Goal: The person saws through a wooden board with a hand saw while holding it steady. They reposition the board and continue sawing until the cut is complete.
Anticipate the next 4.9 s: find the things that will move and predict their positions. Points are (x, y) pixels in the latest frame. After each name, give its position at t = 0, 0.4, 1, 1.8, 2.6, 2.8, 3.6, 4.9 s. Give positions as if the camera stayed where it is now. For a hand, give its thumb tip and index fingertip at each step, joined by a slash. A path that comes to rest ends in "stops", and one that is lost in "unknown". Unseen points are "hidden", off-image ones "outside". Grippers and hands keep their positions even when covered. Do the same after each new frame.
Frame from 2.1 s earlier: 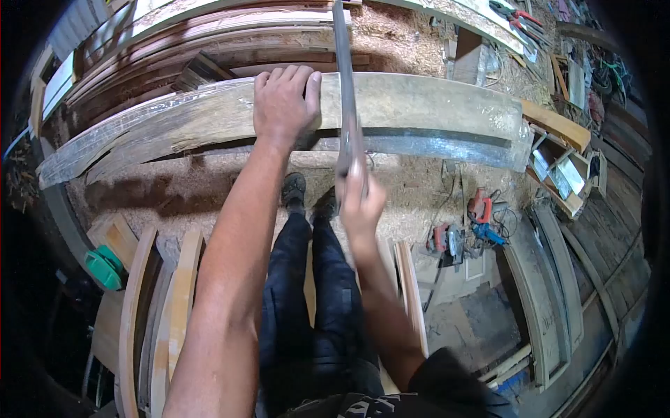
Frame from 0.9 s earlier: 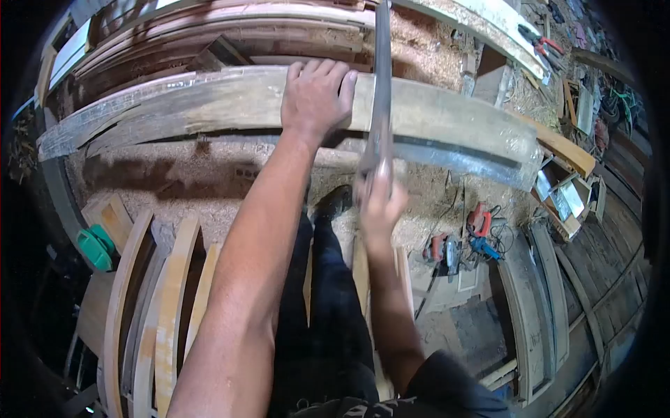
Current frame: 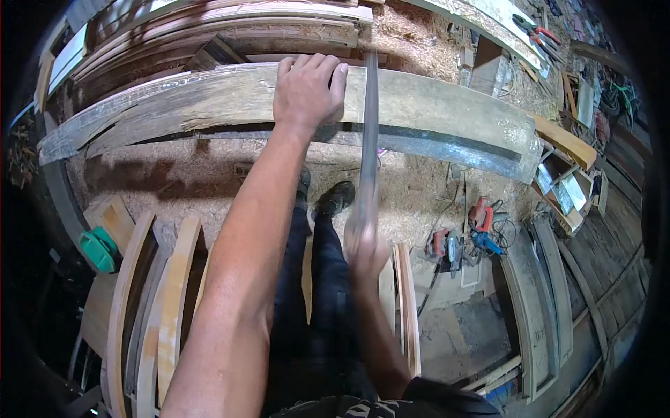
hand saw with brown handle: (368, 162) (369, 143) (373, 139) (373, 112) (373, 89) (361, 195) (376, 107) (372, 181)
right hand: (364, 231)/(353, 242) (367, 217)/(354, 233) (373, 209)/(361, 223) (366, 202)/(364, 216) (372, 184)/(363, 202) (358, 244)/(349, 258) (376, 177)/(366, 171) (384, 241)/(369, 260)

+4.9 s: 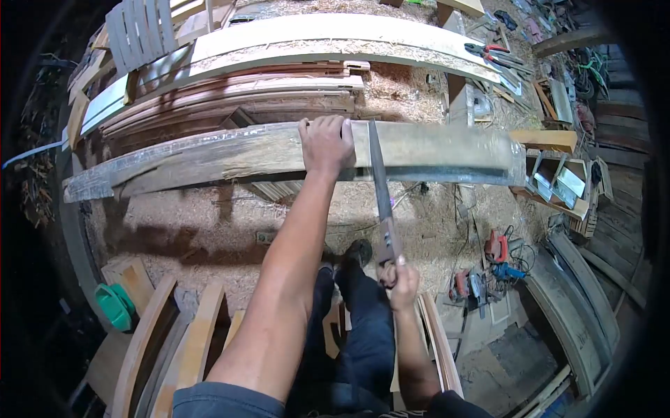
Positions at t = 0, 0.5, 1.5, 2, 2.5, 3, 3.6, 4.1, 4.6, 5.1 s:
hand saw with brown handle: (383, 204) (375, 174) (378, 160) (379, 156) (385, 203) (385, 217) (378, 146) (381, 201) (381, 223) (380, 173)
long weathered wooden board: (335, 145) (339, 145) (342, 142) (349, 137) (346, 140) stops
left hand: (346, 121)/(340, 119) (351, 124)/(343, 119) (352, 119)/(345, 117) (361, 131)/(354, 109) (360, 131)/(352, 111) (362, 133)/(354, 115) (361, 118)/(353, 116) stops
right hand: (402, 253)/(393, 275) (381, 228)/(369, 249) (387, 212)/(375, 229) (389, 222)/(383, 225) (394, 255)/(385, 256) (392, 263)/(382, 262) (383, 211)/(377, 213) (385, 253)/(376, 255) (383, 270)/(375, 259) (392, 222)/(384, 251)

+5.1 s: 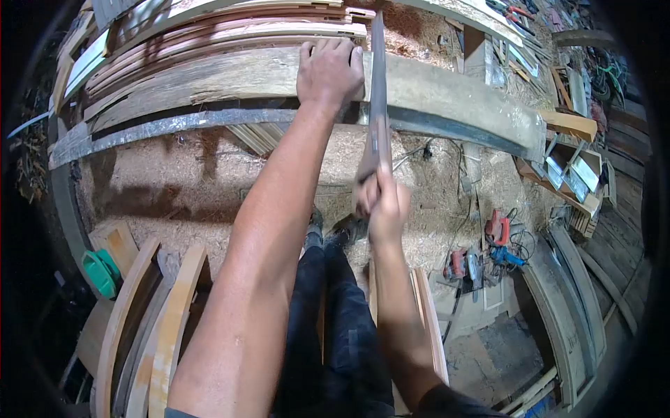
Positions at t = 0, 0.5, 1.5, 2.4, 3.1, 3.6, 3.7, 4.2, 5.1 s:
hand saw with brown handle: (378, 110) (380, 96) (381, 180) (381, 103) (382, 166) (383, 134) (379, 68) (381, 83) (382, 75)
long weathered wooden board: (335, 75) (333, 73) (334, 73) (338, 73) (341, 72) (336, 72) (337, 71) (344, 72) (322, 70)
right hand: (390, 176)/(377, 213) (395, 168)/(378, 205) (394, 232)/(373, 258) (395, 163)/(379, 198) (396, 223)/(377, 256) (395, 190)/(380, 224) (395, 147)/(383, 183) (393, 157)/(380, 194) (392, 129)/(374, 158)

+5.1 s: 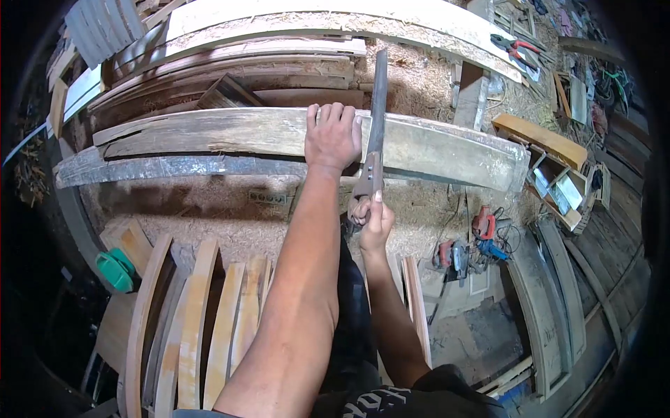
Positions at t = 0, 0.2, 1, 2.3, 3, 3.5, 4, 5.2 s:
hand saw with brown handle: (376, 141) (376, 143) (373, 157) (370, 164) (371, 184) (370, 211) stops
left hand: (359, 119)/(350, 114) (358, 117)/(350, 112) (344, 107)/(334, 93) (345, 107)/(339, 92) (347, 106)/(339, 108) stops
right hand: (379, 195)/(365, 215) (385, 190)/(371, 213) (380, 221)/(370, 243) (377, 222)/(366, 245) (380, 241)/(371, 266) (378, 263)/(371, 286) (375, 252)/(366, 276) (369, 252)/(359, 274)

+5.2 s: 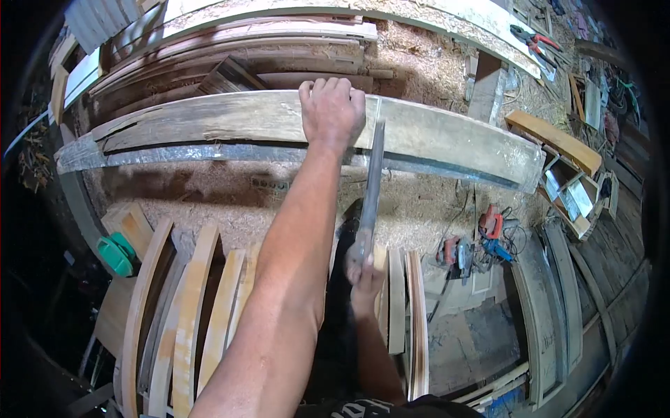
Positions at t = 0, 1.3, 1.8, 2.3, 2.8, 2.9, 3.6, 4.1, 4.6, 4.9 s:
hand saw with brown handle: (371, 201) (382, 148) (382, 164) (371, 209) (373, 197) (379, 158) (369, 211) (379, 157) (371, 199) (380, 139)
long weathered wooden board: (333, 118) (340, 115) (350, 110) (340, 109) (340, 113) (342, 109) (342, 111) (340, 112) stops
right hand: (371, 249)/(359, 272) (382, 194)/(368, 219) (379, 202)/(366, 226) (372, 248)/(357, 269) (375, 235)/(361, 252) (381, 207)/(366, 227) (372, 246)/(353, 261) (380, 205)/(360, 225) (369, 243)/(354, 259) (383, 193)/(363, 216)

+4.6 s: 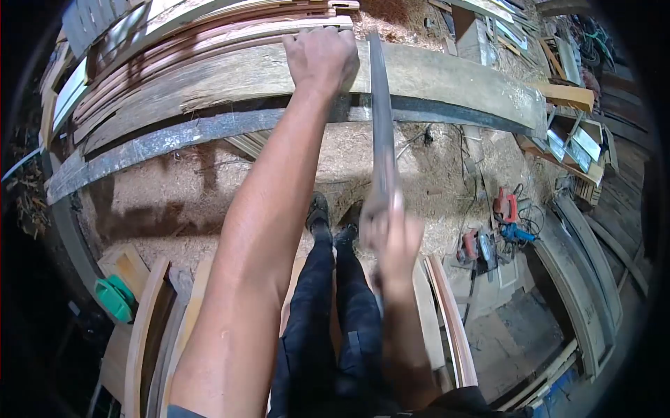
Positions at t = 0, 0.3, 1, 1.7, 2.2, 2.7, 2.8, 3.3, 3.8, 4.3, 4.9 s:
hand saw with brown handle: (383, 141) (378, 66) (380, 114) (385, 169) (383, 100) (382, 82) (384, 150) (384, 169) (381, 106) (381, 101) (380, 156)
long weathered wooden board: (325, 67) (322, 67) (311, 68) (314, 66) (319, 67) stops
right hand: (395, 201)/(377, 231) (396, 130)/(378, 168) (391, 169)/(374, 197) (394, 225)/(378, 252) (401, 155)/(385, 194) (397, 144)/(381, 178) (395, 213)/(373, 236) (393, 226)/(376, 244) (391, 157)/(373, 187) (394, 151)/(379, 190) (386, 216)/(370, 212)

